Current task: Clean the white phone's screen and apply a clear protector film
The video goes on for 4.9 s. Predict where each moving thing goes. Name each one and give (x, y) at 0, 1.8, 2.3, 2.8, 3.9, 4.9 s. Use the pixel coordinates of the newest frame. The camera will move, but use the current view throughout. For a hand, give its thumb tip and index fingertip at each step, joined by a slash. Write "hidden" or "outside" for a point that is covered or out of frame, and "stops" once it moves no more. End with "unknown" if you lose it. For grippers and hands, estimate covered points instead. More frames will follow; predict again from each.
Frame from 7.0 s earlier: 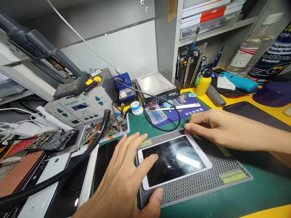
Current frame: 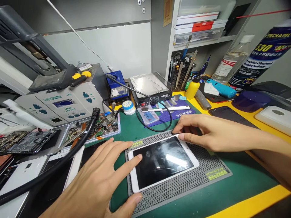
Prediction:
left hand: (130, 184)/(140, 156) (129, 175)/(140, 147) (128, 166)/(142, 147) (128, 168)/(142, 146) (129, 170)/(143, 144) (130, 176)/(143, 144)

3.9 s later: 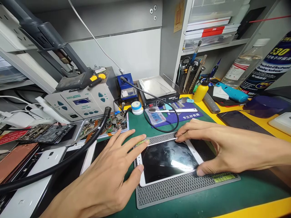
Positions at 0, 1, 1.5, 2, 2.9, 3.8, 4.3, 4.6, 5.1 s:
clear screen protector film: (169, 159) (169, 161) (168, 159) (169, 158) (169, 159) (169, 159) (168, 156) (168, 154) (168, 153)
left hand: (137, 165)/(150, 142) (137, 170)/(150, 142) (135, 172)/(150, 143) (137, 174)/(151, 143) (137, 177)/(150, 144) (135, 177)/(149, 145) (137, 172)/(148, 147) (138, 169)/(146, 145) (139, 167)/(148, 143)
right hand: (198, 176)/(177, 142) (206, 174)/(178, 144) (201, 175)/(177, 136) (200, 169)/(184, 138) (199, 168)/(183, 137) (200, 168)/(182, 137) (201, 166)/(182, 136) stops

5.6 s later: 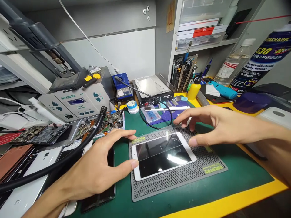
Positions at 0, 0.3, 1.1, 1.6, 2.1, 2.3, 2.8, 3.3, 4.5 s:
clear screen protector film: (160, 144) (159, 139) (162, 147) (162, 153) stops
left hand: (133, 159)/(134, 133) (133, 155)/(134, 132) (136, 159)/(134, 134) (134, 168)/(137, 139) (132, 170)/(136, 141) (133, 170)/(139, 141) (134, 170)/(141, 143) (133, 170)/(140, 145) (132, 170)/(141, 142)
right hand: (189, 146)/(175, 124) (191, 140)/(176, 125) (198, 150)/(178, 130) (195, 158)/(178, 132) (193, 159)/(179, 136) (193, 158)/(178, 136) (190, 154)/(179, 141) (190, 150)/(179, 143) (191, 132)/(181, 135)

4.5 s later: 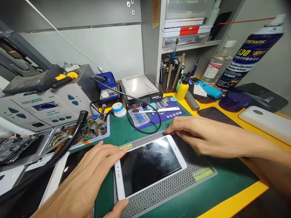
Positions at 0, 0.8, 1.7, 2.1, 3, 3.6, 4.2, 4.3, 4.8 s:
white smartphone: (149, 165) (148, 165) (145, 159) (145, 160) (144, 160) (144, 159) stops
clear screen protector film: (149, 164) (148, 166) (145, 160) (145, 161) (144, 161) (144, 160) stops
left hand: (116, 185)/(125, 151) (115, 186)/(119, 153) (115, 183)/(126, 152) (115, 182)/(130, 153) (115, 184)/(127, 151) (114, 183)/(135, 148) (112, 185)/(134, 147) (113, 186)/(134, 148) (114, 183)/(125, 151)
right hand: (180, 136)/(170, 139) (175, 138)/(186, 149) (159, 155)/(162, 141) (159, 154)/(164, 145) (159, 153)/(161, 142) (158, 154)/(161, 144) (157, 153)/(158, 142) (158, 153)/(158, 142) (160, 151)/(156, 138)

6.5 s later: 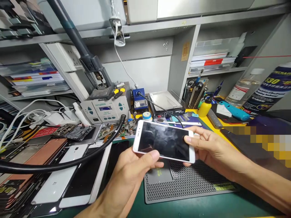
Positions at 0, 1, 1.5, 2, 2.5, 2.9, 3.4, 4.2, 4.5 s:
white smartphone: (164, 142) (171, 136) (172, 135) (176, 132) (176, 133) (177, 133) (178, 132) (201, 159) (198, 161)
clear screen protector film: (164, 142) (171, 136) (172, 135) (176, 132) (176, 133) (177, 133) (178, 132) (201, 159) (198, 161)
left hand: (160, 150)/(164, 150) (179, 131)/(187, 149) (166, 129)/(188, 147) (166, 128)/(179, 127) (178, 131)/(189, 132) (188, 138)/(189, 132) (182, 135)/(186, 132) (191, 154)/(202, 162) (188, 154)/(195, 165)
right hand: (184, 138)/(182, 135) (193, 134)/(194, 136) (195, 134)/(193, 133) (203, 137)/(202, 134) (202, 137)/(202, 135) (206, 134)/(205, 138) (206, 142)/(205, 139) (204, 167)/(229, 203) (199, 163)/(212, 211)

